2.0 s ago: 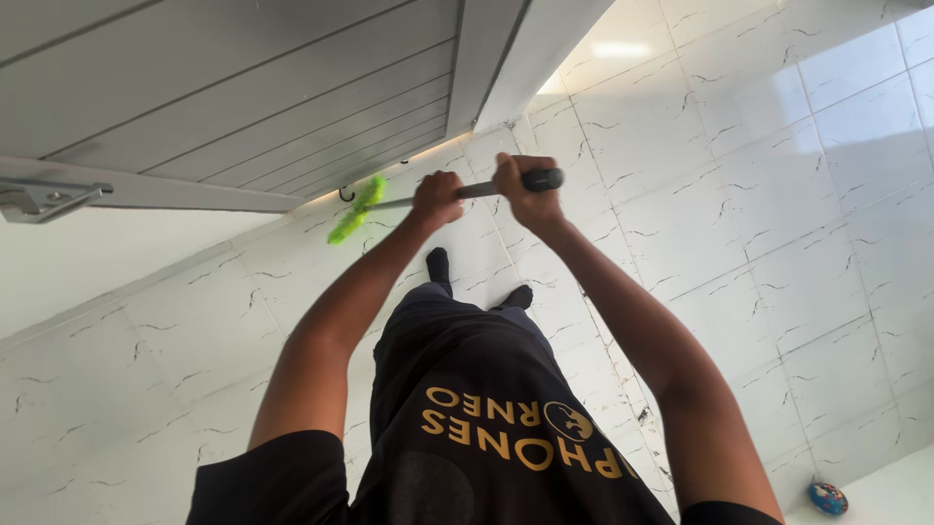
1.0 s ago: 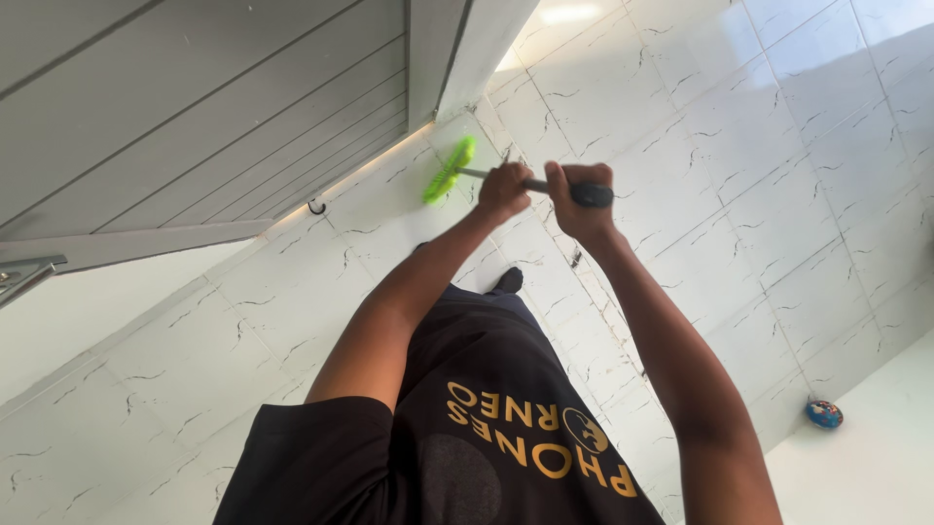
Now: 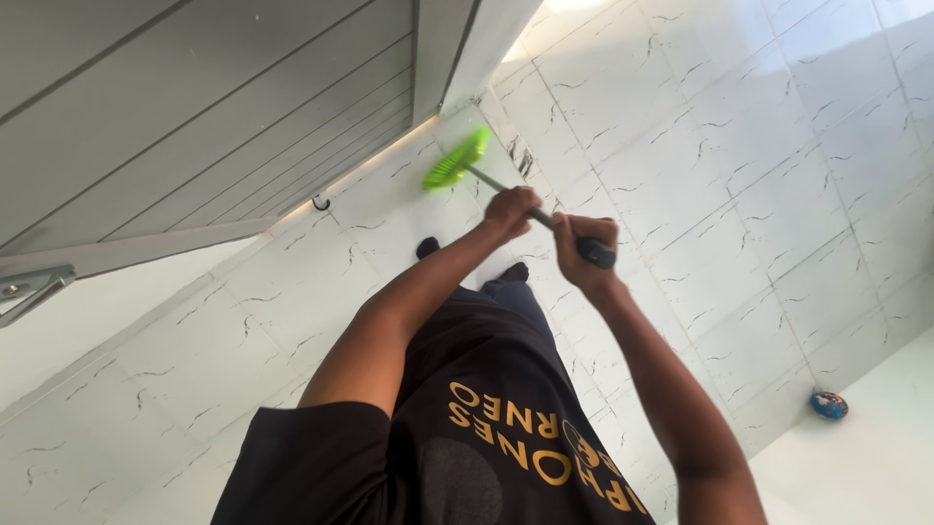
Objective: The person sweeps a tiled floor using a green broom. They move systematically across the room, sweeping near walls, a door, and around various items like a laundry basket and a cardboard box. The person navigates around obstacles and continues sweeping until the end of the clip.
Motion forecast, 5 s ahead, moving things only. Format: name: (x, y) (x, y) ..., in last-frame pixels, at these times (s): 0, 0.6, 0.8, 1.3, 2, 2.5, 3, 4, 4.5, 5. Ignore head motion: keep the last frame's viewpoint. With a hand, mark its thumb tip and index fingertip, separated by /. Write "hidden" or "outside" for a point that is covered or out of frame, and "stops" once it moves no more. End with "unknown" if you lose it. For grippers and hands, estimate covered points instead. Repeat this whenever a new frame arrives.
green broom with grey handle: (489, 181) (492, 136) (486, 125) (561, 136) (568, 60) (608, 70) (656, 78) (613, 121) (642, 133) (667, 138)
left hand: (522, 216)/(531, 217) (529, 172)/(535, 172) (514, 165)/(518, 164) (572, 184)/(585, 179) (571, 118)/(577, 120) (611, 134)/(611, 127) (625, 95)/(648, 93) (692, 169)/(666, 181) (684, 174)/(670, 185) (670, 169)/(641, 170)
right hand: (558, 212)/(562, 248) (588, 160)/(589, 193) (559, 140)/(567, 174) (617, 151)/(630, 191) (650, 79)/(655, 121) (669, 77)/(688, 114) (704, 55)/(701, 75) (583, 133)/(578, 140) (601, 140)/(602, 157) (607, 162)/(610, 156)

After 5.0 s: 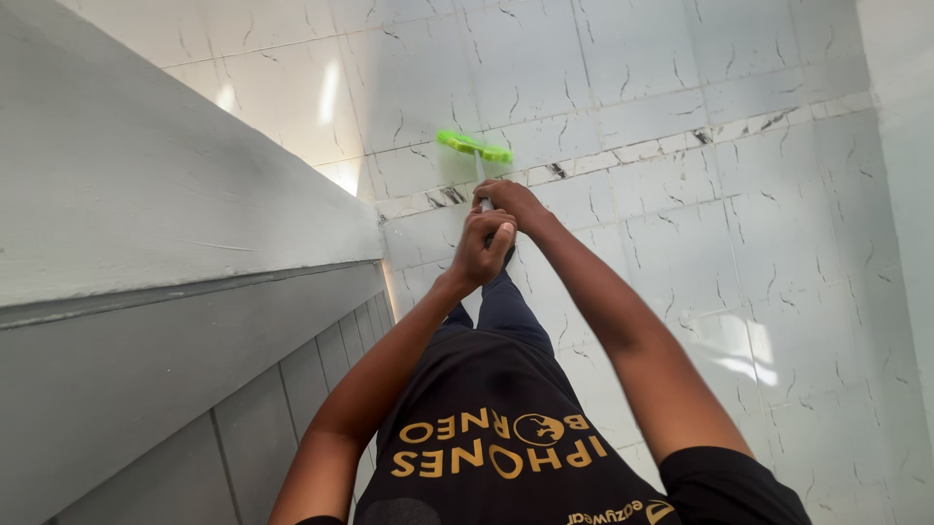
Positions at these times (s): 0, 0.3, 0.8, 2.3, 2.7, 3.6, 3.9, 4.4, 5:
green broom with grey handle: (482, 178) (501, 199) (526, 237) (688, 224) (722, 172) (758, 165) (796, 143) (816, 220) (836, 141)
left hand: (507, 225)/(499, 244) (538, 233)/(517, 264) (566, 229)/(553, 250) (737, 253)/(711, 265) (760, 266)/(738, 264) (799, 243)/(779, 249) (850, 227)/(827, 229) (895, 227)/(865, 233) (902, 202)/(880, 203)
right hand: (481, 212)/(477, 206) (492, 232)/(492, 217) (508, 264)/(507, 254) (641, 242)/(639, 242) (673, 211)/(672, 208) (694, 188)/(695, 195) (723, 163)/(732, 180) (739, 224)/(753, 244) (760, 164)/(767, 181)

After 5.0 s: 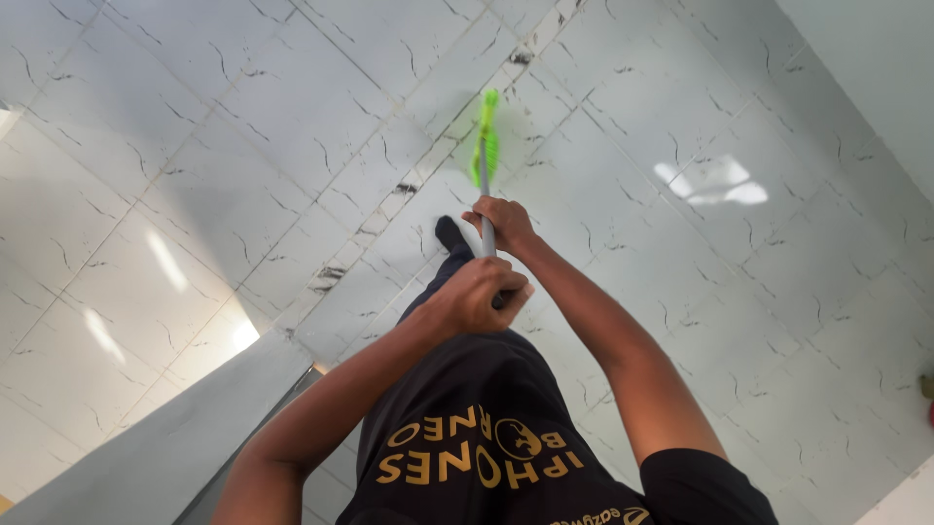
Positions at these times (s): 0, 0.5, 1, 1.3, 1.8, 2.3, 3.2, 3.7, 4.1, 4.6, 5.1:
green broom with grey handle: (485, 193) (499, 116) (510, 151) (461, 115) (443, 68) (530, 141) (478, 40) (610, 34) (567, 29) outside outside
left hand: (525, 292)/(504, 304) (578, 205)/(556, 221) (528, 158)/(515, 177) (490, 148)/(471, 174) (505, 102)/(483, 131) (512, 116)/(508, 142) (506, 68)/(462, 85) (608, 92)/(563, 99) (650, 62)/(619, 76) outside outside/(684, 6)
right hand: (463, 215)/(485, 223) (480, 156)/(500, 164) (492, 168)/(510, 179) (443, 145)/(468, 158) (441, 118)/(458, 121) (524, 167)/(531, 167) (461, 94)/(469, 93) (566, 105)/(575, 106) (530, 91)/(537, 96) (595, 10)/(607, 23) (596, 55)/(603, 59)

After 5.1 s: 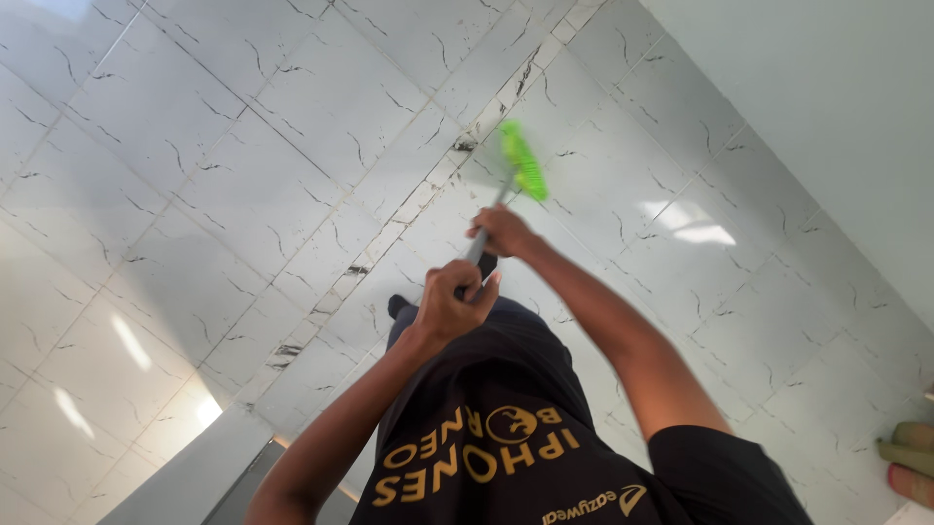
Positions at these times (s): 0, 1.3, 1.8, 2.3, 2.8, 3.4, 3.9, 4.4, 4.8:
green broom with grey handle: (498, 204) (504, 164) (496, 88) (599, 49) (507, 44) (472, 35) (518, 4) outside outside
left hand: (493, 278)/(466, 302) (536, 230)/(510, 260) (598, 139)/(563, 160) (585, 63)/(552, 96) (565, 44)/(533, 82) (547, 42)/(518, 71) outside/(560, 36) outside/(626, 1) outside
right hand: (469, 236)/(479, 235) (473, 198)/(492, 211) (466, 143)/(485, 154) (560, 114)/(559, 108) (492, 106)/(487, 109) (466, 98)/(466, 100) (511, 67)/(520, 71) (602, 39)/(601, 32) (560, 41)/(558, 33)

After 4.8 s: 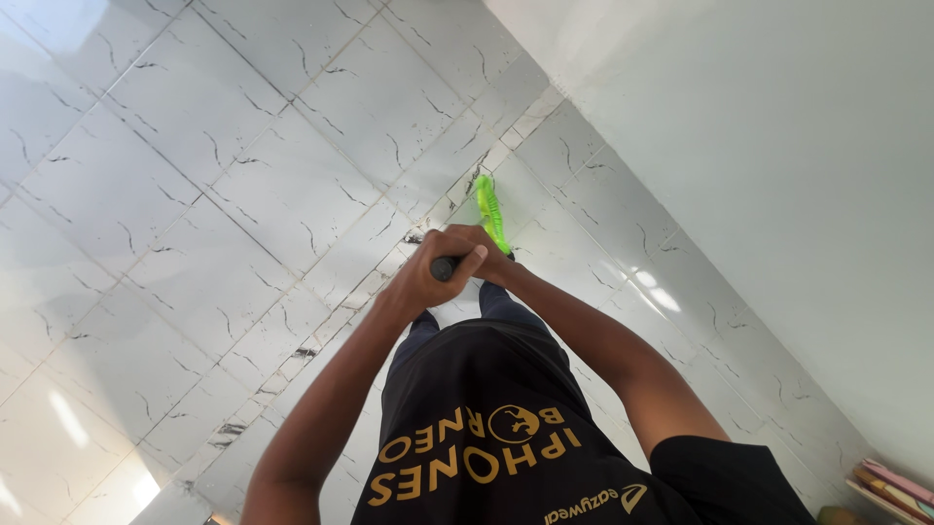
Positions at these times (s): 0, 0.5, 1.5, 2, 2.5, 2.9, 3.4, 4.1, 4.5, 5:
green broom with grey handle: (482, 233) (444, 234) (504, 202) (535, 165) (563, 102) (466, 53) outside outside outside outside
left hand: (481, 254)/(471, 277) (537, 254)/(519, 274) (570, 241)/(556, 266) (611, 208)/(587, 234) (601, 132)/(581, 152) (560, 74)/(539, 99) (560, 6)/(540, 36) outside/(525, 9) outside outside
right hand: (444, 259)/(444, 250) (435, 242)/(465, 256) (470, 235)/(482, 239) (502, 198)/(529, 214) (520, 149)/(546, 163) (446, 89)/(481, 104) (476, 58)/(510, 79) (430, 43)/(470, 46) outside/(493, 6) outside

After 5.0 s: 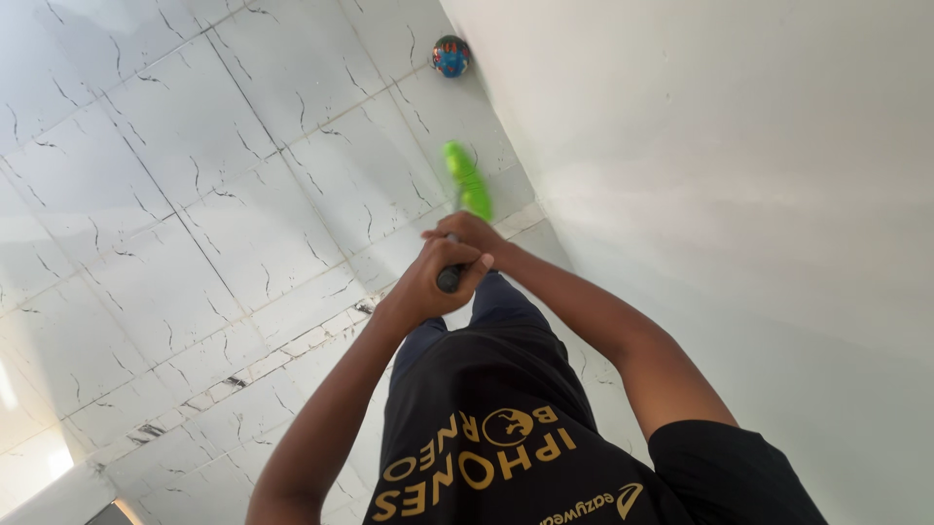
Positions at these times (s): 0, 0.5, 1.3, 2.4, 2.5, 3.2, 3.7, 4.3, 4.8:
green broom with grey handle: (457, 213) (414, 193) (392, 136) (342, 90) (302, 86) (291, 131) (304, 116) (274, 134) (312, 207)
left hand: (489, 259)/(474, 281) (467, 230)/(455, 254) (420, 173)/(413, 183) (334, 102)/(324, 136) (312, 99)/(302, 133) (309, 124)/(301, 132) (352, 109)/(347, 107) (311, 116)/(313, 121) (332, 171)/(338, 181)
right hand: (426, 239)/(445, 243) (378, 230)/(416, 236) (364, 169)/(400, 183) (337, 139)/(351, 137) (302, 133)/(326, 139) (300, 145)/(235, 100) (263, 125)/(296, 114) (178, 132)/(224, 110) (257, 240)/(263, 207)

